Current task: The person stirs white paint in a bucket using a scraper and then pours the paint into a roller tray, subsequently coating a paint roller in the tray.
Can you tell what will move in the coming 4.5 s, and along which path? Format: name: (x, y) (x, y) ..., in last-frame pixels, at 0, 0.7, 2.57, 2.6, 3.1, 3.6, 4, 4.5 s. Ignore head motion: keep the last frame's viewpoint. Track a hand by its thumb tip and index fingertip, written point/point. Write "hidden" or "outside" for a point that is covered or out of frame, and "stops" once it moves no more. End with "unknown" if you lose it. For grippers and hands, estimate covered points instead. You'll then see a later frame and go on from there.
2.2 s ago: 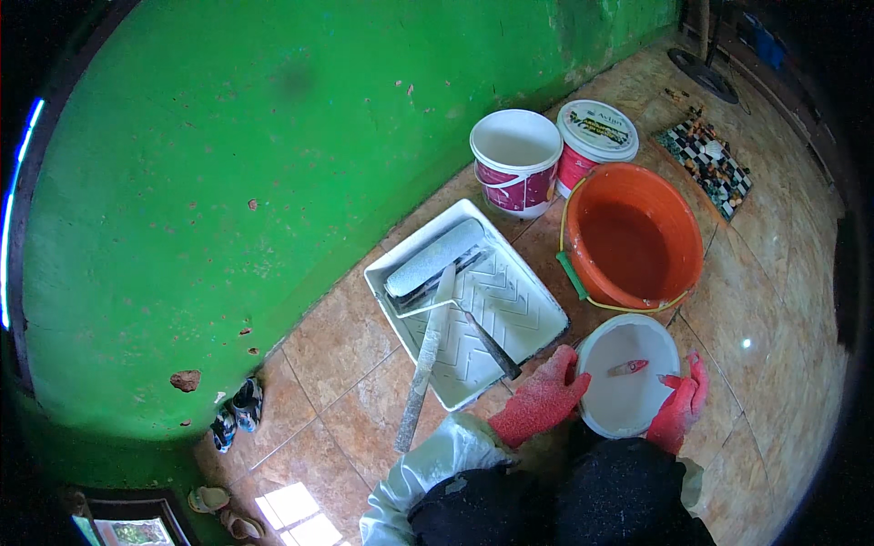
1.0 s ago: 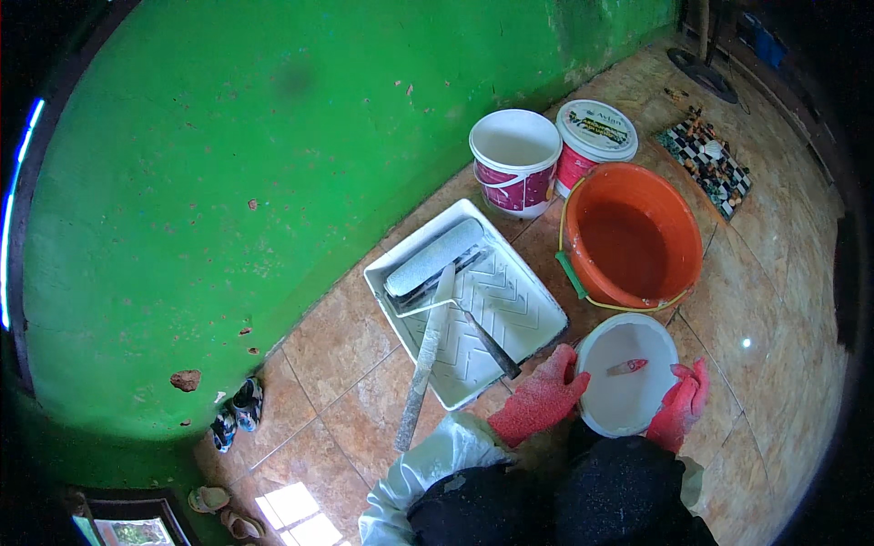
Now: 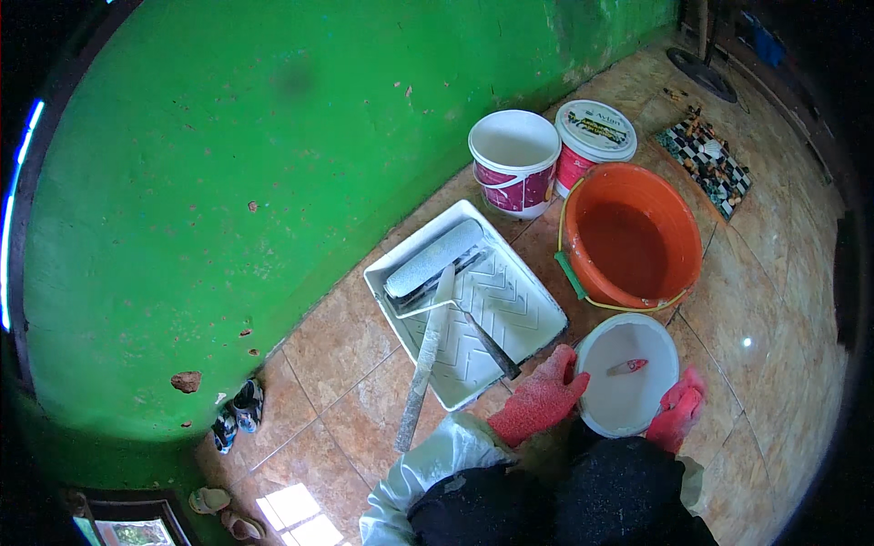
right hand: (687, 385)/(685, 374) (683, 389)/(674, 400) (680, 379)/(682, 363) stops

